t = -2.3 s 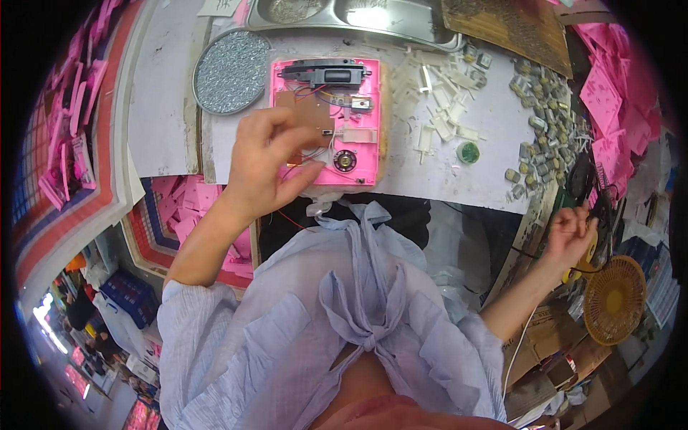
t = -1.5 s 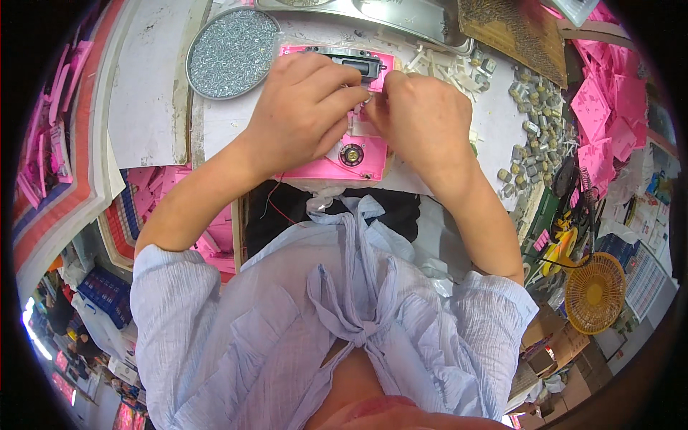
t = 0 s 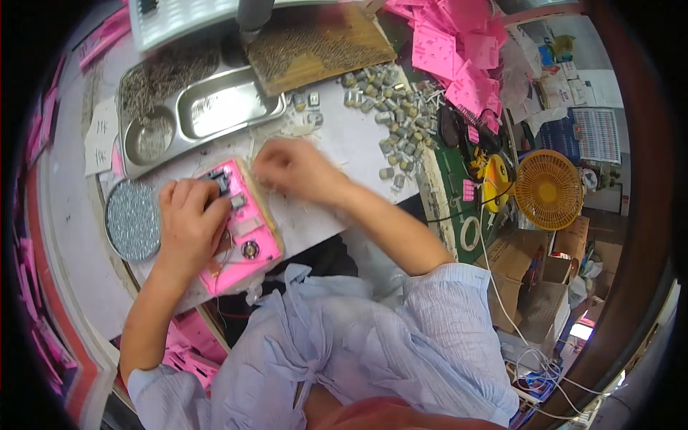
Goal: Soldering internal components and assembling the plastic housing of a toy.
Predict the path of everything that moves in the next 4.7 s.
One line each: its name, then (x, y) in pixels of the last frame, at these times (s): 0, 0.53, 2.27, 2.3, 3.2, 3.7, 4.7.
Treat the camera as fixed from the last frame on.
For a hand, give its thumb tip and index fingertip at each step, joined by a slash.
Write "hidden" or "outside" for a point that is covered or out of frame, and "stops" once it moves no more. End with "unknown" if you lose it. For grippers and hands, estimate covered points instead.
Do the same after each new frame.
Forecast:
left hand: (221, 214)/(221, 204) (231, 197)/(237, 181) (213, 259)/(171, 222) (213, 261)/(171, 225) (140, 227)/(135, 228) (131, 224)/(129, 231) (175, 215)/(164, 216)
right hand: (257, 175)/(260, 172) (418, 59)/(432, 52) (268, 239)/(252, 207) (267, 240)/(250, 208) (258, 223)/(260, 214) (120, 196)/(125, 190) (231, 163)/(232, 157)

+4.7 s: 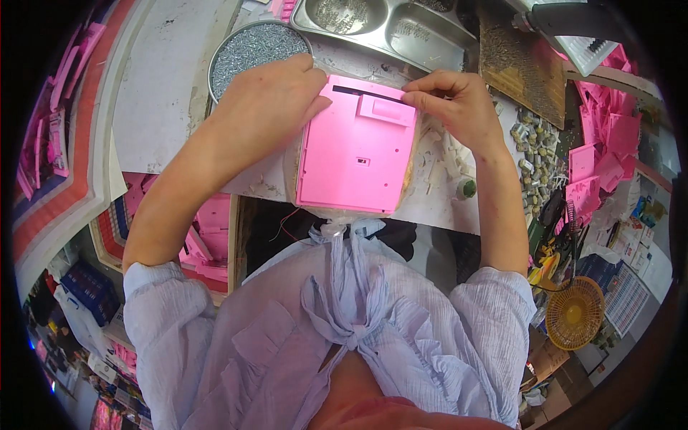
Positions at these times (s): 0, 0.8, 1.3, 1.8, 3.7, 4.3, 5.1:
grey electric screwdriver: (573, 19) (573, 19) (573, 19) hidden hidden (543, 263) (533, 285)
left hand: (322, 98)/(307, 90) (329, 102)/(317, 93) (325, 110)/(307, 93) (260, 75)/(255, 75) (259, 79)/(254, 72) (353, 178)/(356, 172) (248, 62)/(232, 65)
right hand: (407, 98)/(407, 92) (292, 31)/(299, 24) (276, 33)/(285, 28) (402, 150)/(408, 143) unknown

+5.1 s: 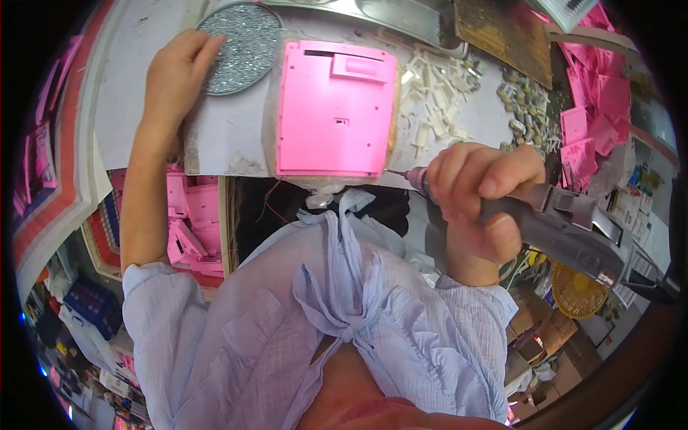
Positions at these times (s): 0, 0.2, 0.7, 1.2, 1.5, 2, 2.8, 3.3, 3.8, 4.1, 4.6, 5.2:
grey electric screwdriver: (543, 224) (527, 231) (496, 251) (484, 220) (520, 157) (522, 39) (470, 20) outside outside outside outside (157, 86)
left hand: (223, 43)/(208, 49) (253, 64)/(235, 68) (337, 137)/(342, 123) (337, 137)/(340, 127) (336, 139)/(339, 129) (336, 143)/(337, 132) (321, 123)/(324, 117) (306, 124)/(301, 111) (294, 126)/(278, 124) (316, 144)/(293, 147) (318, 139)/(300, 137) (287, 123)/(279, 115)
right hand: (499, 236)/(492, 181) (466, 244)/(474, 199) (413, 234)/(430, 214) (392, 201)/(416, 178) (426, 156)/(445, 144) (457, 31)/(465, 32) (543, 154)/(496, 60) (438, 56)/(391, 12) outside outside (266, 29)/(297, 18) (260, 101)/(257, 47)

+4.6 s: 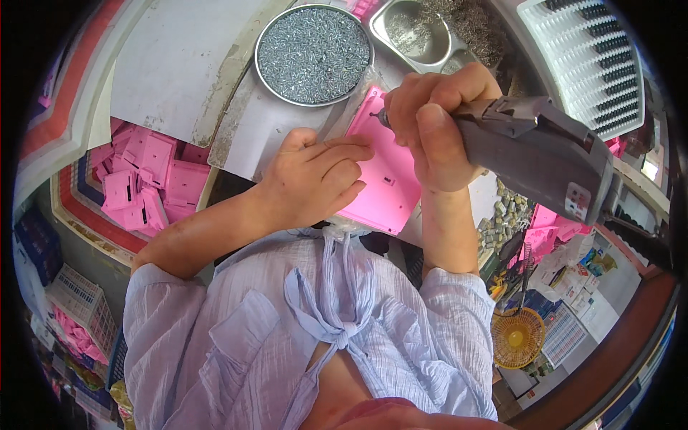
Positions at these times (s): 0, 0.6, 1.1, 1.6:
grey electric screwdriver: (516, 146) (512, 255) (476, 255) (482, 278)
left hand: (359, 183)/(346, 177) (342, 161)/(342, 154) (303, 63)/(298, 58) (316, 83)/(305, 75)
right hand: (415, 104)/(433, 102) (501, 277)/(483, 204) (379, 238)/(400, 193) (397, 269)/(415, 221)

